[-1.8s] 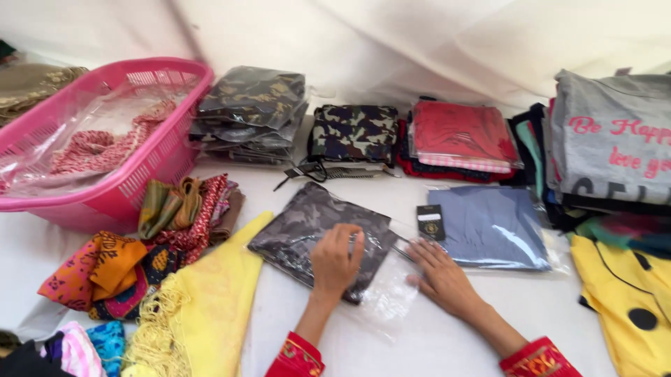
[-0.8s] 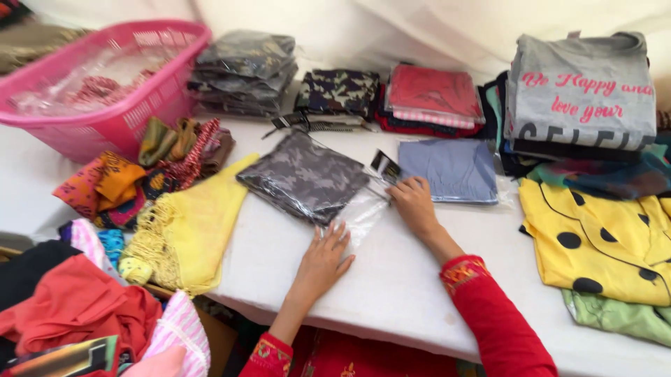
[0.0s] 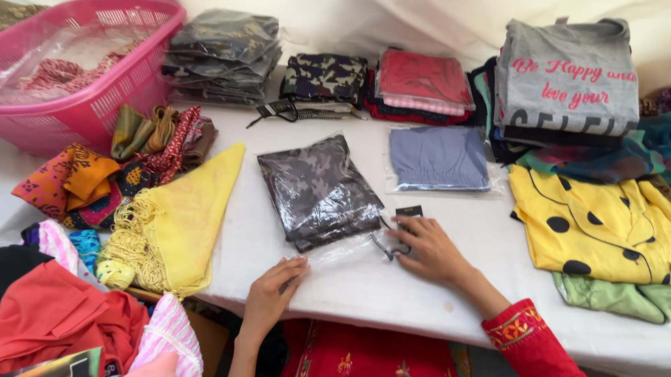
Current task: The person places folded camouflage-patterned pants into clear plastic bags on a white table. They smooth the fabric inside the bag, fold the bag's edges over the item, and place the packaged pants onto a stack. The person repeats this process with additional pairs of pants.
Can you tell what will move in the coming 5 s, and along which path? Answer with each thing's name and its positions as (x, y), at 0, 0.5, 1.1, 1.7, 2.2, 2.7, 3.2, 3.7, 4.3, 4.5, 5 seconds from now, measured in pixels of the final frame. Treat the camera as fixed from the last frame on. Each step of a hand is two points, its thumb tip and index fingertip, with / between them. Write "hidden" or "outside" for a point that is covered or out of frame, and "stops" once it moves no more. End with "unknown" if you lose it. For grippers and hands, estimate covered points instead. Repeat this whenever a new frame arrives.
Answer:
left hand: (304, 279)/(306, 267) (308, 276)/(303, 260) (343, 271)/(334, 251) (333, 253)/(335, 239) (337, 259)/(338, 247) (333, 255)/(333, 248) (337, 258)/(340, 247) (338, 258)/(340, 248) (339, 258)/(341, 249) (339, 258)/(341, 249) (356, 274)/(351, 258)
right hand: (399, 257)/(389, 231) (427, 231)/(421, 221) (435, 265)/(426, 253) (379, 269)/(356, 247) (352, 262)/(344, 248) (362, 263)/(348, 246) (354, 263)/(354, 248) (356, 252)/(359, 242) (362, 257)/(360, 252) (363, 258)/(356, 248) (381, 239)/(374, 226)

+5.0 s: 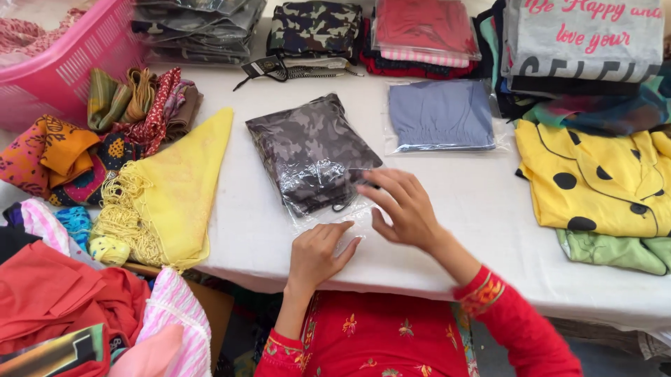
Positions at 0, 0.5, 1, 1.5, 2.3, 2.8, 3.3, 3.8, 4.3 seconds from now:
gray camouflage pants in clear bag: (312, 154) (315, 151) (314, 156) (323, 160) (329, 163) (327, 158) (336, 169) (347, 183) (361, 150)
left hand: (356, 237)/(349, 221) (315, 262)/(305, 230) (284, 231)/(287, 225) (285, 222)/(286, 224) (313, 223)/(311, 215) (351, 209)/(349, 188) (363, 217)/(362, 199) (371, 233)/(366, 203) (356, 177)/(332, 141)
right hand: (381, 200)/(373, 186) (396, 235)/(395, 180) (398, 206)/(392, 196) (398, 186)/(392, 180) (398, 182)/(406, 165) (388, 200)/(393, 172) (372, 216)/(366, 187) (395, 213)/(384, 196) (415, 163)/(414, 154)

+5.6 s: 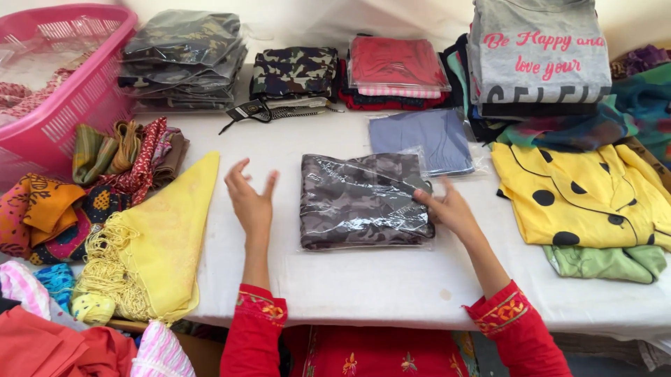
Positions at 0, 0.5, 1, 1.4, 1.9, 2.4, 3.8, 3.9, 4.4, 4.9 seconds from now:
gray camouflage pants in clear bag: (364, 200) (356, 204) (358, 204) (360, 204) (362, 205) (364, 206) (228, 22) (205, 28) (201, 59) (195, 51)
left hand: (276, 173)/(245, 161) (347, 222)/(331, 182) (361, 216)/(348, 177) (364, 221)/(348, 182) (345, 199)/(333, 176) (313, 184)/(306, 178) (335, 205)/(328, 189) (335, 205)/(329, 190) (336, 214)/(327, 206) (334, 206)/(323, 192)
right hand: (413, 199)/(422, 190) (389, 211)/(391, 181) (364, 209)/(365, 167) (369, 213)/(370, 174) (387, 194)/(386, 165) (415, 186)/(417, 197) outside/(260, 2) (242, 11)/(244, 19) (240, 38)/(245, 46) (212, 59)/(225, 42)

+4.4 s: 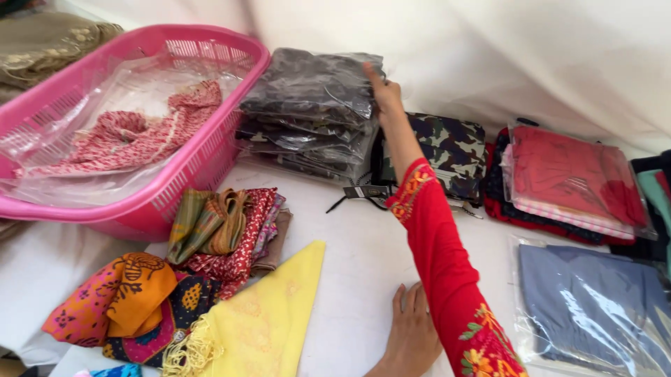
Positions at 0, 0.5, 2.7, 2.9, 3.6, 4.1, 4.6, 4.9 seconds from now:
clear plastic bag: hidden hidden hidden (211, 166) (397, 282) (381, 272) (371, 294) (374, 296)
left hand: (443, 329)/(430, 310) (445, 321)/(432, 294) unknown
right hand: (364, 68)/(365, 75) (333, 100)/(350, 75) (426, 341)/(430, 296) (431, 343)/(433, 300) (465, 321)/(463, 304) (472, 376)/(477, 357) outside/(470, 350) outside/(470, 341)

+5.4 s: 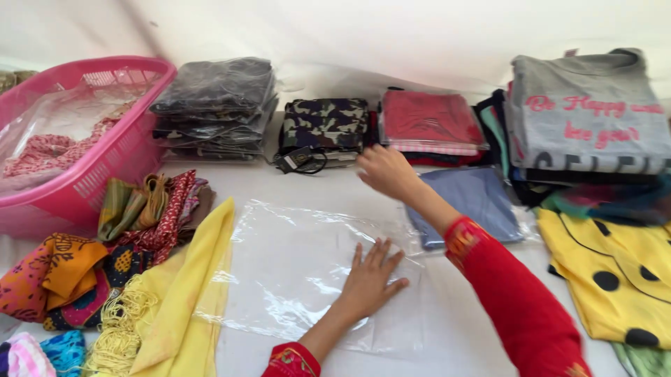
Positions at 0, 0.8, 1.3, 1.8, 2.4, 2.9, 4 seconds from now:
green and navy camouflage pants: (325, 123) (328, 111) (376, 88) (448, 257) (452, 276) (449, 270) (478, 293)
left hand: (405, 282)/(399, 251) (411, 290)/(406, 261) (412, 285)/(406, 248) (403, 284)/(403, 260) (388, 270)/(367, 237) (392, 274)/(366, 247) (394, 289)/(398, 261)
right hand: (360, 178)/(363, 168) (336, 131)/(330, 113) (404, 80)/(401, 70) (513, 263)/(505, 261) (429, 274)/(440, 264) (439, 235)/(453, 203) (462, 281)/(464, 254)

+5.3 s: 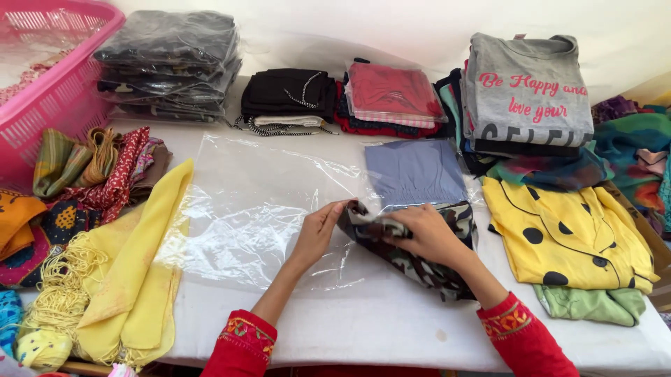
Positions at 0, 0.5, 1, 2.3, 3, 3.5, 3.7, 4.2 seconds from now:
clear plastic bag: (270, 213) (268, 219) (276, 228) (273, 227) (271, 226) (265, 226) (275, 229) (273, 228)
green and navy camouflage pants: (414, 246) (407, 241) (406, 236) (392, 240) (384, 239) (369, 237) stops
left hand: (340, 205)/(354, 200) (335, 201)/(348, 192) (338, 202)/(344, 188) (350, 214)/(349, 193) (348, 222)/(347, 198) (339, 212)/(346, 195) (333, 203)/(336, 184) (337, 205)/(338, 189)
right hand: (394, 245)/(383, 222) (375, 232)/(368, 196) (385, 210)/(389, 193) (374, 233)/(370, 204) (354, 217)/(351, 198) (333, 205)/(326, 186) (364, 236)/(350, 203) (405, 288)/(381, 258)

